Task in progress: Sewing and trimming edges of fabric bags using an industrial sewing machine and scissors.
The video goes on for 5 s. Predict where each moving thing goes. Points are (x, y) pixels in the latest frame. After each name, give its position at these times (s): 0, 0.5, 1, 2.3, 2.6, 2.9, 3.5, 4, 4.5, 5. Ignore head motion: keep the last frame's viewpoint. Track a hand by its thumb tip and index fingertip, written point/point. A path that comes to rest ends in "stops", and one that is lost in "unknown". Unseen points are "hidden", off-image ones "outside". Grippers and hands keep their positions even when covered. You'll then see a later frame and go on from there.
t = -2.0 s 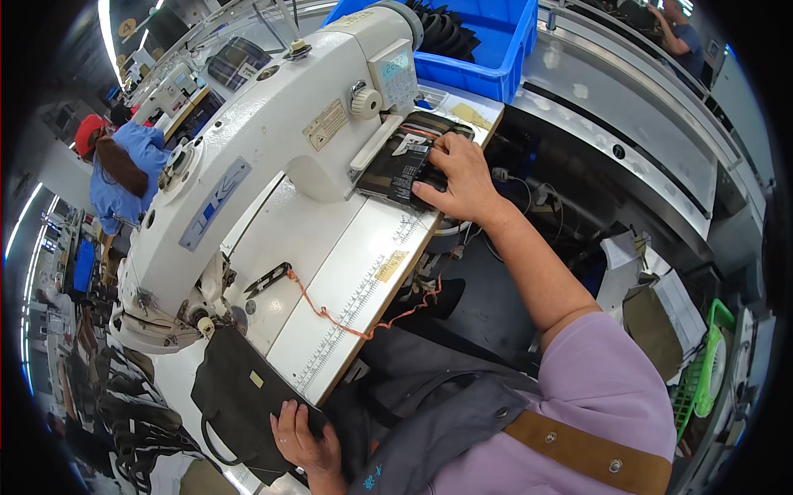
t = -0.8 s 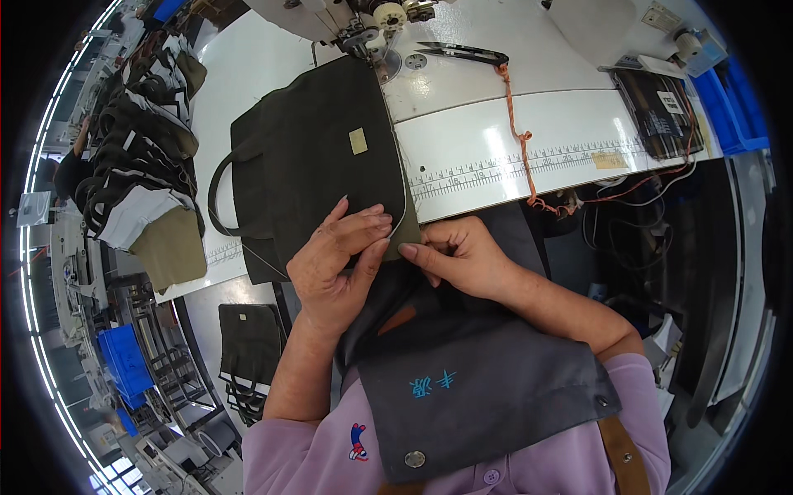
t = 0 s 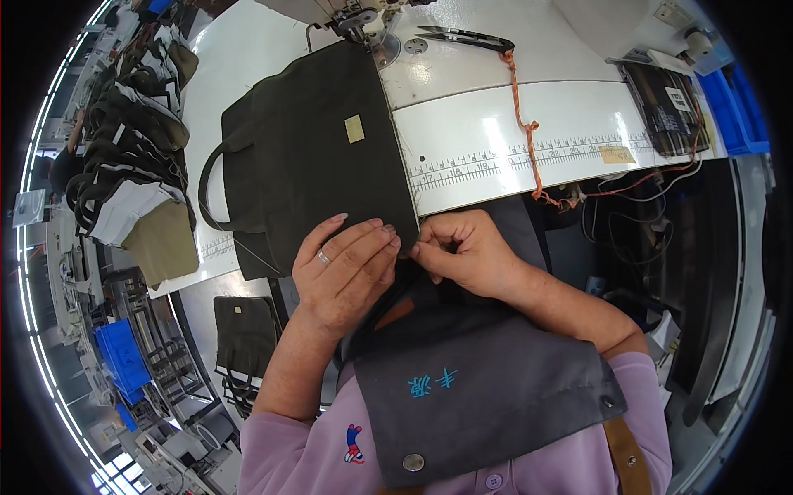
dark olive fabric bag panel with handle: (312, 155) (316, 154) (310, 155) (300, 117) (292, 91) (292, 82) stops
left hand: (384, 252)/(393, 243) (397, 243)/(401, 221) (393, 236)/(399, 221) (316, 200)/(342, 163) (305, 159)/(340, 126) (317, 131)/(353, 97) (332, 142)/(376, 105) (350, 124)/(366, 98) (348, 109)/(355, 93) (348, 124)/(369, 105)
right hand: (407, 249)/(422, 268) (412, 252)/(426, 269) (440, 231)/(422, 210) (427, 180)/(431, 170) (411, 127)/(415, 120) (403, 111)/(399, 100) (404, 114)/(399, 106) (394, 109)/(389, 88) (388, 99)/(380, 77) (406, 117)/(399, 104)

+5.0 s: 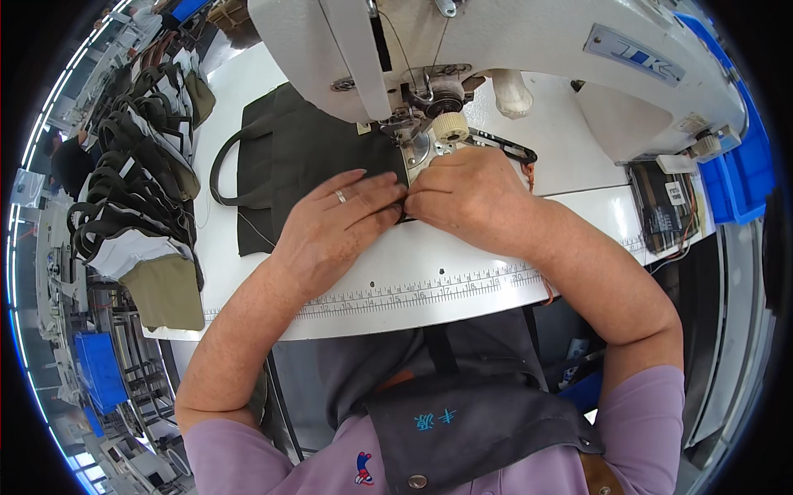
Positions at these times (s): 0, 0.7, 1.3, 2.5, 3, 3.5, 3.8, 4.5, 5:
dark olive fabric bag panel with handle: (316, 161) (310, 133) (295, 139) (288, 193) (323, 248) (321, 241) (323, 234) stops
black thread snips on orange cord: (506, 146) (506, 146) (506, 146) (506, 146) (506, 146) (506, 146) (493, 138) (448, 188) (435, 211)
left hand: (370, 219)/(393, 203) (356, 191)/(397, 174) (352, 173)/(393, 147) (368, 195)/(394, 150) (402, 210)/(401, 171) (399, 193)/(401, 152) (397, 192)/(400, 152) (404, 269)/(403, 221) (392, 269)/(401, 221)
right hand: (424, 215)/(421, 204) (430, 193)/(423, 175) (424, 186)/(417, 157) (421, 178)/(415, 153) (423, 178)/(417, 156) (435, 174)/(429, 154) (475, 132)/(479, 115) (444, 182)/(437, 167) (438, 208)/(444, 196)

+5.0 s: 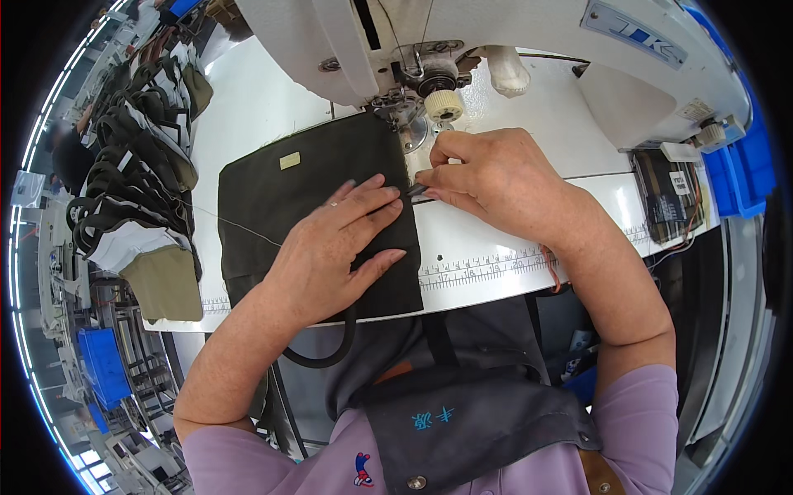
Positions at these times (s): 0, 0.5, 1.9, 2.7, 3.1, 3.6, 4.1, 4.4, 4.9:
dark olive fabric bag panel with handle: (320, 217) (319, 206) (313, 178) (315, 176) (310, 143) (305, 135) (318, 210) (310, 217) (175, 394)
black thread snips on orange cord: (429, 193) (440, 181) (439, 209) (440, 206) (440, 178) (453, 151) (457, 141) (454, 141) (484, 126)
left hand: (390, 256)/(398, 207) (382, 237)/(400, 190) (374, 184)/(384, 170) (387, 224)/(390, 172) (378, 171)/(380, 131) (374, 165)/(374, 126) (355, 353)/(335, 267) (323, 350)/(313, 336) (118, 437)/(134, 427)
right hand: (436, 194)/(442, 181) (439, 202)/(426, 165) (442, 210)/(416, 191) (442, 206)/(421, 174) (441, 187)/(420, 144) (456, 161)/(439, 137) (454, 144)/(441, 125) (450, 147)/(436, 127) (469, 123)/(455, 106)

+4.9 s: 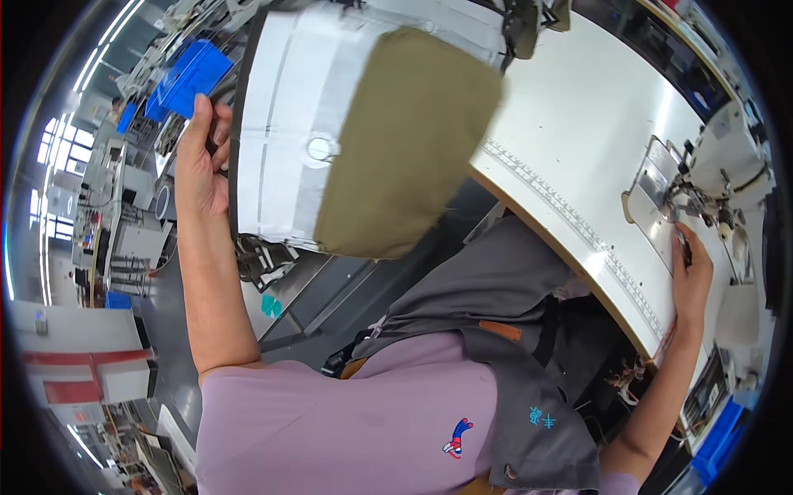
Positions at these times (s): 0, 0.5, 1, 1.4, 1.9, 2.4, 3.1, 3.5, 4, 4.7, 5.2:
dark olive fabric bag panel with handle: (359, 136) (315, 188) (322, 191) (336, 190) (336, 190) (336, 190) (336, 190) hidden hidden hidden hidden
dark olive fabric bag panel with handle: (477, 19) (477, 19) (477, 19) (431, 48) (442, 48) (425, 47) (600, 216) (591, 218) (584, 185) stops
black thread snips on orange cord: (685, 251) (689, 253) (690, 256) (686, 255) (686, 255) (684, 259) (674, 244) (671, 249) (656, 238) (651, 234) (651, 234)
left hand: (191, 100)/(222, 114) (246, 174)/(265, 176) (263, 189)/(255, 189) (422, 31)/(408, 3) (457, 20)/outside (379, 24)/outside (577, 118)/(570, 112) (622, 243)/(638, 199) (627, 227)/(636, 207) (628, 214)/(629, 204) (630, 213)/(630, 205)
right hand: (679, 241)/(680, 224) (683, 243)/(683, 230) (684, 247)/(684, 234) (679, 248)/(682, 235) (681, 249)/(685, 236) (678, 256)/(684, 240) (670, 250)/(675, 232) (668, 248)/(675, 234) (656, 247)/(661, 239) stops

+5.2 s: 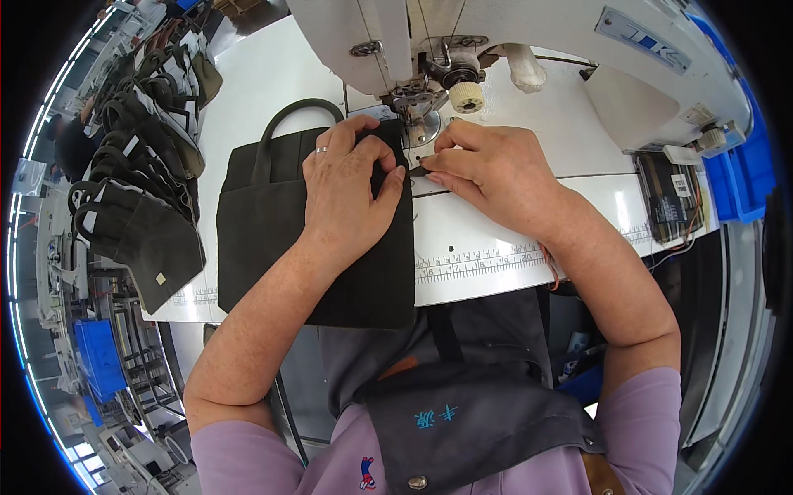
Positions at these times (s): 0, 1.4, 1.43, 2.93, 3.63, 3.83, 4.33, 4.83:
dark olive fabric bag panel with handle: (317, 226) (330, 197) (330, 197) (329, 190) (327, 186) (330, 185) (334, 184) (324, 185)
black thread snips on orange cord: (426, 171) (443, 138) (443, 138) (500, 74) (473, 123) (467, 126) (433, 149) (422, 151)
left hand: (392, 175)/(384, 170) (401, 153)/(399, 125) (401, 152)/(399, 125) (405, 151)/(393, 121) (399, 147)/(387, 117) (399, 182)/(384, 152) (398, 254)/(407, 223) (373, 237)/(372, 238)
right hand: (437, 180)/(442, 169) (447, 145)/(451, 128) (447, 145)/(451, 128) (469, 63)/(461, 89) (442, 116)/(457, 115) (447, 134)/(462, 116) (447, 153)/(449, 147) (434, 153)/(438, 152)

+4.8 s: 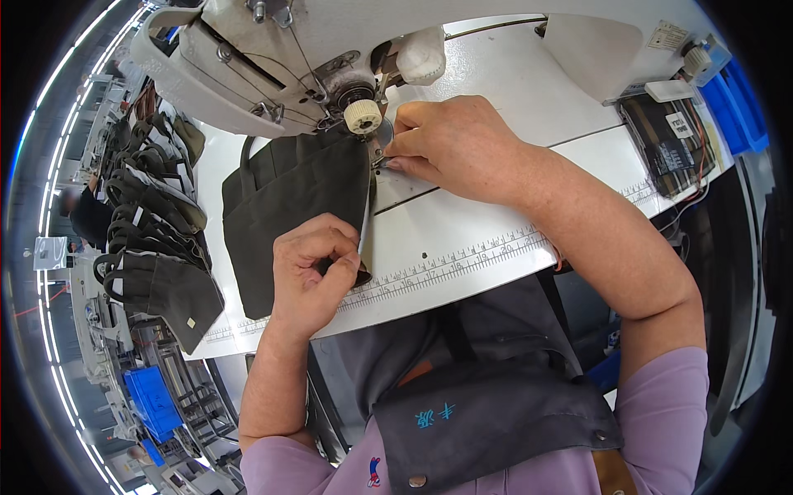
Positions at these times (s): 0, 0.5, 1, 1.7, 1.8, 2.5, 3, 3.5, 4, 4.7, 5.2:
dark olive fabric bag panel with handle: (297, 220) (305, 218) (308, 218) (309, 216) (307, 217) (307, 216) (300, 210) (294, 184) stops
black thread snips on orange cord: (387, 162) (380, 166) (381, 154) (394, 164) (394, 164) (432, 194) (428, 189) (419, 171) (435, 208) (400, 216) (430, 221)
left hand: (353, 257)/(352, 258) (344, 260)/(335, 255) (401, 245)/(361, 160) (393, 232)/(370, 164) (394, 231)/(370, 165) (372, 211)/(374, 163) (375, 209)/(372, 164) (364, 175)/(360, 140) (378, 223)/(378, 209) (369, 216)/(368, 196) (347, 231)/(381, 208)
right hand: (398, 162)/(404, 158) (401, 166)/(397, 157) (412, 160)/(413, 156) (419, 158)/(414, 156) (418, 159)/(416, 155) (425, 193)/(405, 181) (426, 185)/(398, 174) (417, 170)/(389, 145) (430, 199)/(406, 191) (407, 196)/(388, 191) (419, 213)/(410, 202)

